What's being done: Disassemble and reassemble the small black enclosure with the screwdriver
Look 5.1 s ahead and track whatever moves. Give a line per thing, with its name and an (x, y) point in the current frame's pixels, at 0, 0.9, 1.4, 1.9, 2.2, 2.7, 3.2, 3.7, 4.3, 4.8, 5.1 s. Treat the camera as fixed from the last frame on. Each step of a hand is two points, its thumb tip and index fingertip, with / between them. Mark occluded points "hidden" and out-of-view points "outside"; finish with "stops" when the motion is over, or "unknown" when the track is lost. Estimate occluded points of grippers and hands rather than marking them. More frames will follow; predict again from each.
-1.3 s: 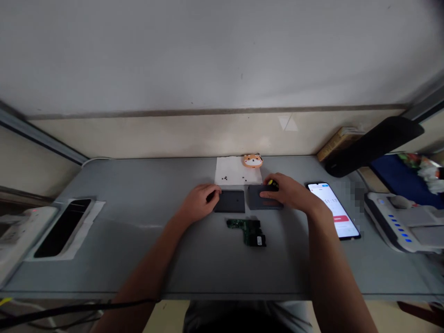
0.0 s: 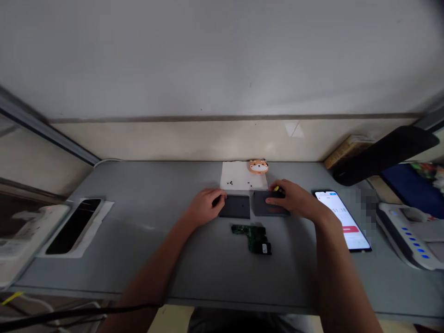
black and yellow screwdriver: (279, 191) (278, 190) (279, 190) (282, 198) (269, 246) (257, 211) (252, 209) (254, 209) (267, 196) (278, 181) (274, 183)
green circuit board: (255, 238) (255, 238) (255, 238) (255, 238) (250, 236) (238, 203) (236, 202) (237, 203) (243, 209) stops
left hand: (221, 198)/(226, 201) (221, 197)/(226, 201) (221, 198)/(226, 201) (220, 198)/(226, 200) (221, 198)/(227, 200) (213, 192)/(220, 191) (214, 199)/(219, 201) (216, 200)/(221, 202) (215, 200)/(220, 202) (246, 218)/(250, 199) (246, 219)/(249, 201)
right hand: (266, 199)/(268, 194) (266, 199)/(268, 194) (266, 199)/(268, 195) (265, 206)/(263, 201) (260, 251)/(251, 239) (248, 221)/(243, 211) (245, 214)/(239, 206) (246, 215)/(240, 207) (258, 193)/(247, 189) (283, 167)/(275, 179) (277, 169)/(272, 181)

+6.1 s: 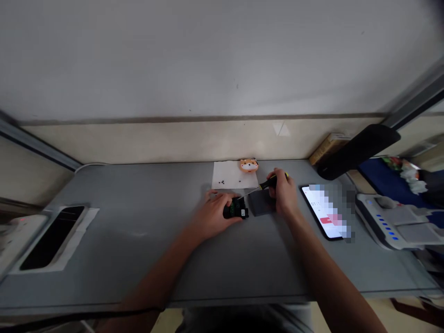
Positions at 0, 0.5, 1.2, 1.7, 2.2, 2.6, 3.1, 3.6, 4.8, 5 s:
black and yellow screwdriver: (268, 184) (266, 186) (265, 191) (264, 193) (259, 194) (257, 191) (256, 191) (254, 191) (262, 191) (261, 191)
left hand: (239, 217)/(231, 210) (237, 206)/(236, 204) (235, 204)/(233, 205) (234, 204)/(233, 205) (234, 205)/(235, 207) (241, 218)/(240, 193) (240, 218)/(240, 196) (239, 217)/(239, 202) (235, 206)/(235, 206) (238, 214)/(237, 196)
right hand: (274, 168)/(269, 178) (273, 170)/(267, 181) (272, 172)/(267, 187) (271, 177)/(266, 191) (254, 185)/(259, 188) (248, 188)/(253, 187) (246, 187)/(251, 187) (243, 186)/(250, 186) (257, 181)/(262, 184) (255, 182)/(260, 185)

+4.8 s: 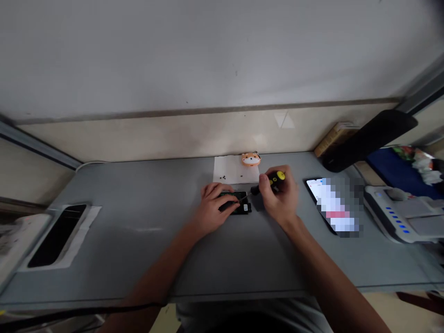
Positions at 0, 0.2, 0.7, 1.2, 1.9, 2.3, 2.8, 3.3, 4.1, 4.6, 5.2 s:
black and yellow screwdriver: (264, 186) (264, 185) (262, 187) (258, 190) (251, 182) (260, 180) (266, 186) (264, 187) (256, 192) (257, 186) (267, 184)
left hand: (237, 202)/(237, 201) (240, 209)/(239, 192) (241, 212)/(241, 193) (241, 211)/(240, 196) (239, 211)/(240, 203) stops
right hand: (259, 175)/(265, 179) (257, 176)/(263, 180) (253, 179)/(260, 182) (247, 182)/(256, 185) (262, 169)/(254, 176) (271, 164)/(260, 172) (263, 173)/(267, 179) (278, 164)/(265, 180) (271, 176)/(260, 187) (263, 174)/(263, 177) (263, 174)/(259, 182)

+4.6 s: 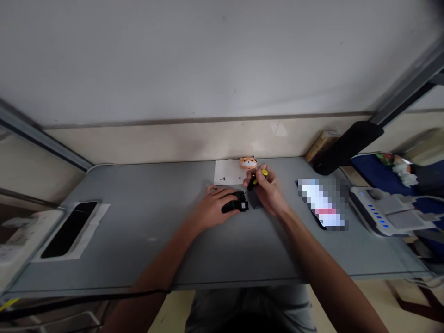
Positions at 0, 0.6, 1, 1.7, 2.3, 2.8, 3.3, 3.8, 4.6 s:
black and yellow screwdriver: (253, 182) (261, 181) (259, 178) (255, 177) (256, 171) (251, 176) (251, 177) (246, 180) (236, 180)
left hand: (237, 209)/(238, 203) (240, 208)/(240, 202) (238, 209)/(240, 202) (238, 209)/(240, 202) (230, 198)/(235, 197) (225, 190)/(226, 191) (226, 191)/(225, 192) (215, 186)/(219, 192) (223, 192)/(226, 196)
right hand: (257, 171)/(258, 176) (258, 171)/(255, 180) (259, 168)/(259, 172) (259, 168)/(252, 175) (260, 167)/(257, 168) (266, 162)/(256, 172) (263, 163)/(255, 172) (253, 170)/(249, 176) (233, 174)/(234, 178)

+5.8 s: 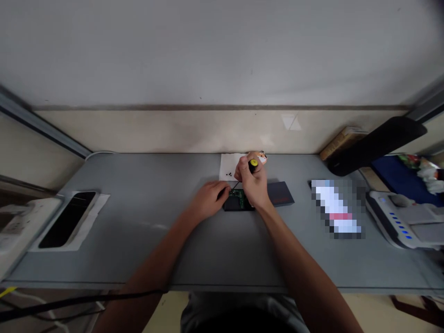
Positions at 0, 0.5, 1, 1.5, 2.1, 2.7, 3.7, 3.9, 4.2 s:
right hand: (243, 156)/(248, 169) (245, 156)/(248, 171) (255, 154)/(240, 165) (258, 153)/(243, 160) (256, 153)/(247, 159) (253, 155)/(250, 161) (260, 153)/(249, 160) (254, 156)/(255, 166) (260, 154)/(250, 161)

